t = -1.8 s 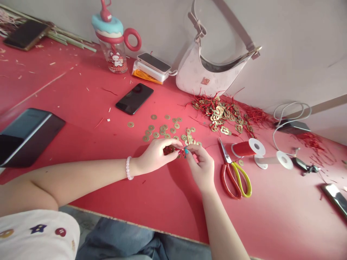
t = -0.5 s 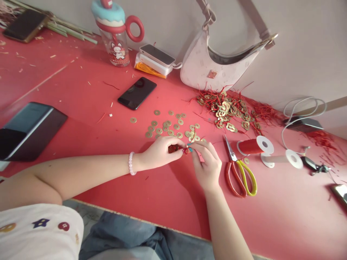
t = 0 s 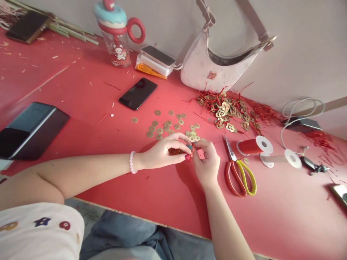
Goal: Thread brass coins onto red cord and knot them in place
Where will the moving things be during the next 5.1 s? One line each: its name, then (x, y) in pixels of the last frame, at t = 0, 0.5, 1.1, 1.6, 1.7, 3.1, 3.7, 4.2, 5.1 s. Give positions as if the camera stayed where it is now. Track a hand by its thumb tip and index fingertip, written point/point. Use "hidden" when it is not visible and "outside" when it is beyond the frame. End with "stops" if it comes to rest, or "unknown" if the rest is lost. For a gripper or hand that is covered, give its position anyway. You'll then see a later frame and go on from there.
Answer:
red cord with threaded brass coins: (187, 153) (181, 142) (180, 135) (180, 134) (181, 135) (182, 144) (184, 148) (186, 154) (186, 147)
left hand: (186, 157)/(191, 158) (181, 140)/(184, 138) (178, 132)/(180, 130) (179, 133)/(180, 131) (179, 133)/(180, 131) (181, 142)/(185, 140) (183, 146)/(188, 145) (185, 156)/(189, 157) (185, 146)/(189, 146)
right hand: (193, 148)/(193, 147) (177, 158)/(168, 152) (203, 148)/(205, 140) (224, 153)/(217, 156) (224, 152)/(216, 156) (183, 149)/(182, 152) (188, 148)/(186, 146) (213, 141)/(211, 137) (199, 144)/(201, 137)

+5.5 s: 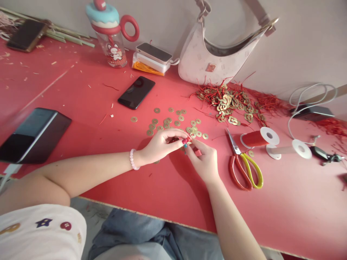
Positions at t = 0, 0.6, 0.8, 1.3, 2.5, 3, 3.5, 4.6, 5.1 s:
red cord with threaded brass coins: (186, 141) (181, 132) (180, 131) (180, 131) (182, 133) (182, 133) (184, 139) (187, 139) (187, 140)
left hand: (185, 141)/(190, 140) (179, 132)/(182, 129) (178, 130)/(181, 127) (178, 131)/(181, 126) (182, 135)/(184, 134) (182, 133)/(184, 132) (183, 139)/(186, 138) (187, 140)/(189, 140) (187, 140)/(188, 140)
right hand: (187, 146)/(181, 143) (185, 150)/(184, 152) (186, 151)/(186, 146) (186, 154)/(186, 150) (197, 149)/(197, 154) (195, 144)/(196, 145) (181, 148)/(178, 147) (189, 144)/(187, 139) (191, 144)/(188, 141)

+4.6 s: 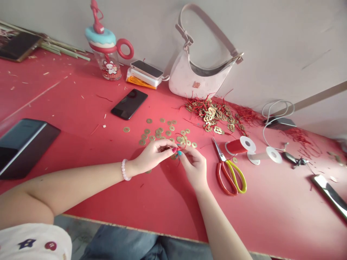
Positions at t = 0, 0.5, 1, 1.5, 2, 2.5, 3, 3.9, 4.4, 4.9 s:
red cord with threaded brass coins: (177, 149) (177, 149) (178, 153) (180, 158) (181, 162) (178, 156) (176, 153) (177, 154) stops
left hand: (177, 150)/(179, 150) (177, 149)/(178, 150) (178, 153)/(180, 154) (180, 159)/(180, 163) (181, 165)/(181, 169) (177, 159)/(179, 158) (174, 155)/(175, 154) (172, 157)/(172, 157) (174, 160)/(178, 160) (175, 157)/(179, 156)
right hand: (179, 153)/(177, 148) (181, 153)/(178, 150) (184, 150)/(180, 146) (187, 149)/(182, 146) (187, 148)/(183, 146) (186, 152)/(181, 147) (182, 155)/(182, 156) (189, 154)/(188, 157) (177, 153)/(177, 151) (190, 148)/(189, 150)

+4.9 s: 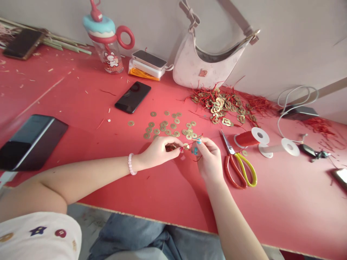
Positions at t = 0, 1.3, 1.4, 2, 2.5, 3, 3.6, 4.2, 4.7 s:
red cord with threaded brass coins: (185, 147) (177, 140) (177, 140) (180, 141) (184, 147) (183, 148) (184, 149) (182, 147) (184, 150)
left hand: (180, 150)/(184, 149) (176, 139)/(179, 136) (176, 139)/(179, 136) (178, 140)/(180, 140) (180, 149)/(185, 145) (181, 149)/(185, 146) (180, 149)/(185, 148) (180, 147)/(183, 146) (183, 151)/(186, 151)
right hand: (196, 141)/(195, 142) (183, 151)/(180, 149) (183, 152)/(178, 150) (189, 152)/(180, 150) (190, 146)/(188, 142) (187, 148)/(186, 147) (187, 149)/(187, 148) (189, 150)/(187, 150) (191, 146)/(189, 146)

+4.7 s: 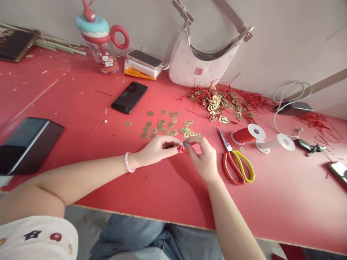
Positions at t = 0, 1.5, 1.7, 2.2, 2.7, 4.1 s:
red cord with threaded brass coins: (182, 149) (176, 139) (175, 139) (175, 138) (175, 139) (176, 142)
left hand: (181, 149)/(184, 149) (174, 139)/(177, 137) stops
right hand: (189, 144)/(187, 145) (216, 147)/(210, 149) (207, 149)/(205, 151) (183, 148)/(182, 149) (180, 150)/(179, 151) (179, 154)/(177, 158)

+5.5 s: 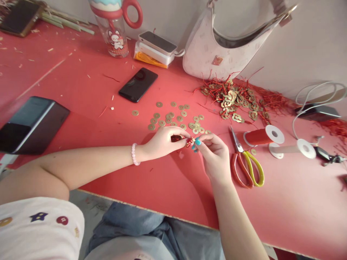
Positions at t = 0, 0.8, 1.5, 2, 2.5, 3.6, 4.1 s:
red cord with threaded brass coins: (190, 142) (193, 148) (190, 136) (187, 133) (191, 140) (193, 142) (194, 145)
left hand: (187, 141)/(192, 141) (190, 149)/(195, 149) (189, 136)/(192, 135) (186, 132)/(188, 131) (190, 141)/(194, 141) (191, 144)/(196, 143) (191, 148)/(197, 149)
right hand: (196, 141)/(196, 142) (206, 138)/(206, 126) (191, 143)/(193, 132) (202, 149)/(199, 142) (198, 141)/(192, 136) (200, 138)/(198, 136) (199, 138)/(196, 138)

